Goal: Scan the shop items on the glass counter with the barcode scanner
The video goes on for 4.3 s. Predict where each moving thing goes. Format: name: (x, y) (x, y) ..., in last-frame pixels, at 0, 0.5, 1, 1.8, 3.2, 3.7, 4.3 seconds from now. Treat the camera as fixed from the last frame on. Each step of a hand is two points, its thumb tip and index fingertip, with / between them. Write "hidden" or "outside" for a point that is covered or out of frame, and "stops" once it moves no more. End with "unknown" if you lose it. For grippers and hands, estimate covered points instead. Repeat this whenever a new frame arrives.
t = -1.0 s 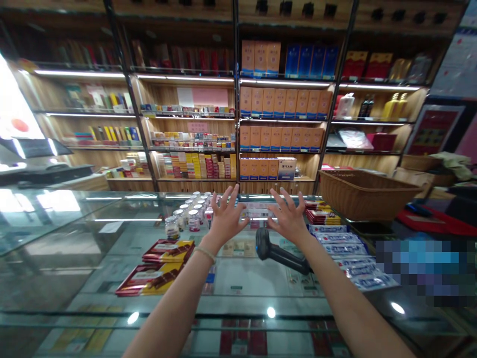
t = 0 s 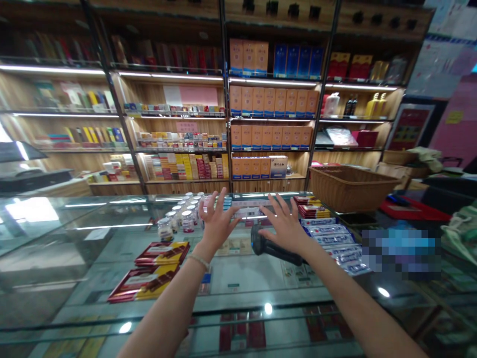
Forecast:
right hand: (259, 231)/(261, 208) (258, 256)/(268, 239) (266, 252)/(268, 244) (268, 252)/(266, 240) (263, 260)/(265, 241) (266, 221)/(263, 204) (264, 221)/(264, 213)

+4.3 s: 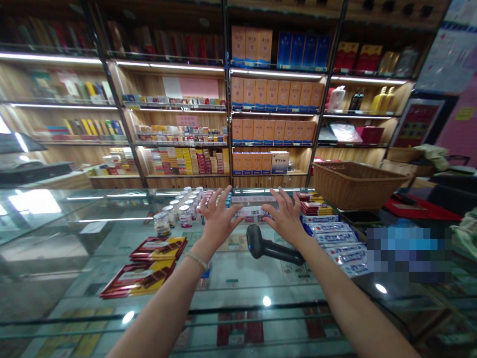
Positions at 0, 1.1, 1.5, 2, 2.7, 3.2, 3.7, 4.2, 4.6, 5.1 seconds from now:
blue and white candy stick pack: (252, 211) (254, 211) (254, 212) (255, 211) (261, 204) (304, 204) (341, 216) (340, 215) (338, 215) (336, 215)
left hand: (243, 216)/(240, 209) (246, 217)/(243, 205) (243, 215)/(239, 206) (242, 215)/(238, 208) (247, 208)/(244, 200) (288, 210)/(286, 203) (321, 223)/(321, 216) (321, 220)/(323, 216) (318, 222)/(321, 218) (317, 222)/(319, 219)
right hand: (264, 217)/(263, 209) (269, 211)/(268, 212) (270, 211)/(269, 214) (266, 217)/(269, 205) (276, 207)/(277, 200) (319, 207)/(319, 198) (356, 221)/(355, 213) (352, 222)/(351, 215) (349, 222)/(347, 215) (349, 221)/(345, 217)

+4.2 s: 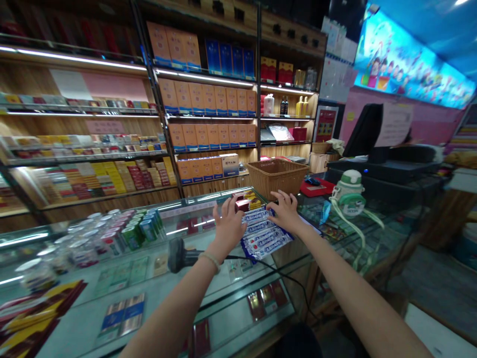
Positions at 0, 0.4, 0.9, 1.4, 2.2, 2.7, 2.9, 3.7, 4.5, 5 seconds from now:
left hand: (243, 223)/(244, 218) (243, 224)/(245, 219) (243, 224)/(245, 221) (248, 222)/(246, 210) (221, 226)/(220, 211) (185, 239)/(185, 221) (168, 249)/(171, 231) (84, 292)/(92, 268) outside outside/(8, 316)
right hand: (270, 217)/(268, 211) (270, 216)/(268, 211) (269, 216)/(267, 213) (264, 218)/(261, 205) (240, 221)/(237, 208) (211, 230)/(209, 215) (197, 238)/(196, 223) (136, 282)/(144, 259) (58, 323)/(85, 285) (34, 342)/(79, 292)

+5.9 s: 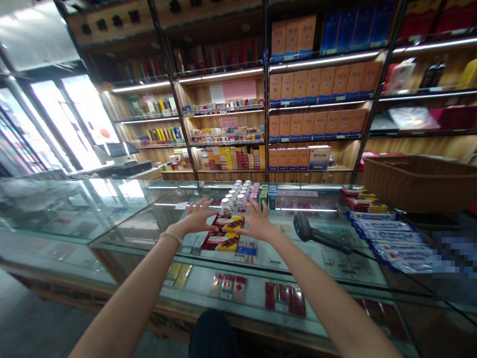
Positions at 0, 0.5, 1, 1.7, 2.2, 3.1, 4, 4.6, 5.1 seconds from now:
red and yellow chocolate bar: (228, 222) (230, 215) (247, 208) (282, 198) (299, 193) (305, 196) (311, 201) (305, 197) (307, 192)
left hand: (217, 231)/(219, 215) (218, 224)/(218, 207) (235, 217)/(232, 203) (269, 208)/(266, 190) (286, 202)/(283, 187) (297, 205)/(298, 187) (308, 210)/(310, 191) (304, 208)/(300, 188) (300, 206)/(284, 176)
right hand: (234, 231)/(242, 219) (241, 226)/(244, 209) (260, 217)/(260, 200) (295, 207)/(295, 190) (311, 201)/(310, 187) (308, 205)/(311, 187) (309, 206)/(308, 187) (310, 205)/(311, 187) (313, 203)/(318, 186)

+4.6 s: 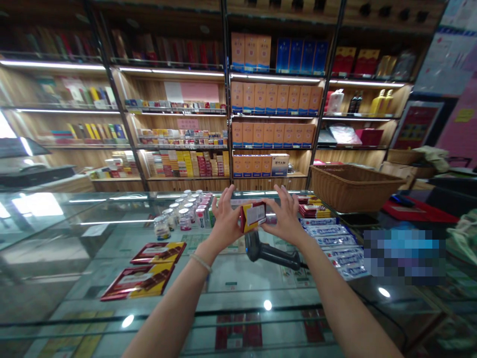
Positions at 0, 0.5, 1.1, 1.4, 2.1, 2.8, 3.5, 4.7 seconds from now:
red and yellow chocolate bar: (253, 216) (256, 209) (253, 212) (251, 212) (245, 210) stops
left hand: (255, 227)/(250, 203) (252, 224)/(233, 190) (249, 225)/(247, 199) (248, 222)/(246, 202) (241, 221)/(240, 200) stops
right hand: (262, 222)/(263, 202) (266, 219)/(270, 201) (262, 221)/(265, 203) (261, 221)/(265, 203) (263, 230)/(265, 206) (261, 258)/(265, 247) (268, 260)/(268, 248) (265, 260)/(267, 250)

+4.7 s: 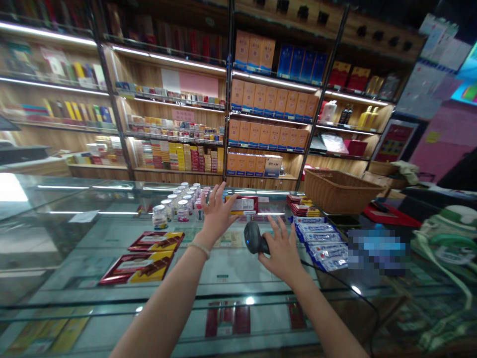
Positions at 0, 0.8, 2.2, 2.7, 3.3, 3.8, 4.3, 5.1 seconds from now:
red and yellow chocolate bar: (242, 206) (243, 205) (253, 204) (255, 209) (254, 209) (254, 207) (256, 207) (255, 203)
left hand: (238, 215)/(237, 197) (236, 215)/(238, 196) (245, 217)/(243, 191) (257, 214)/(251, 212) (246, 207)/(245, 213) (242, 203)/(241, 208) (244, 209)/(235, 189) (243, 213)/(239, 197)
right hand: (260, 252)/(263, 242) (264, 219)/(266, 198) (259, 216)/(264, 196) (256, 219)/(259, 201) (249, 220)/(251, 198) (263, 219)/(266, 199) (267, 216)/(269, 199) (269, 210)/(274, 194)

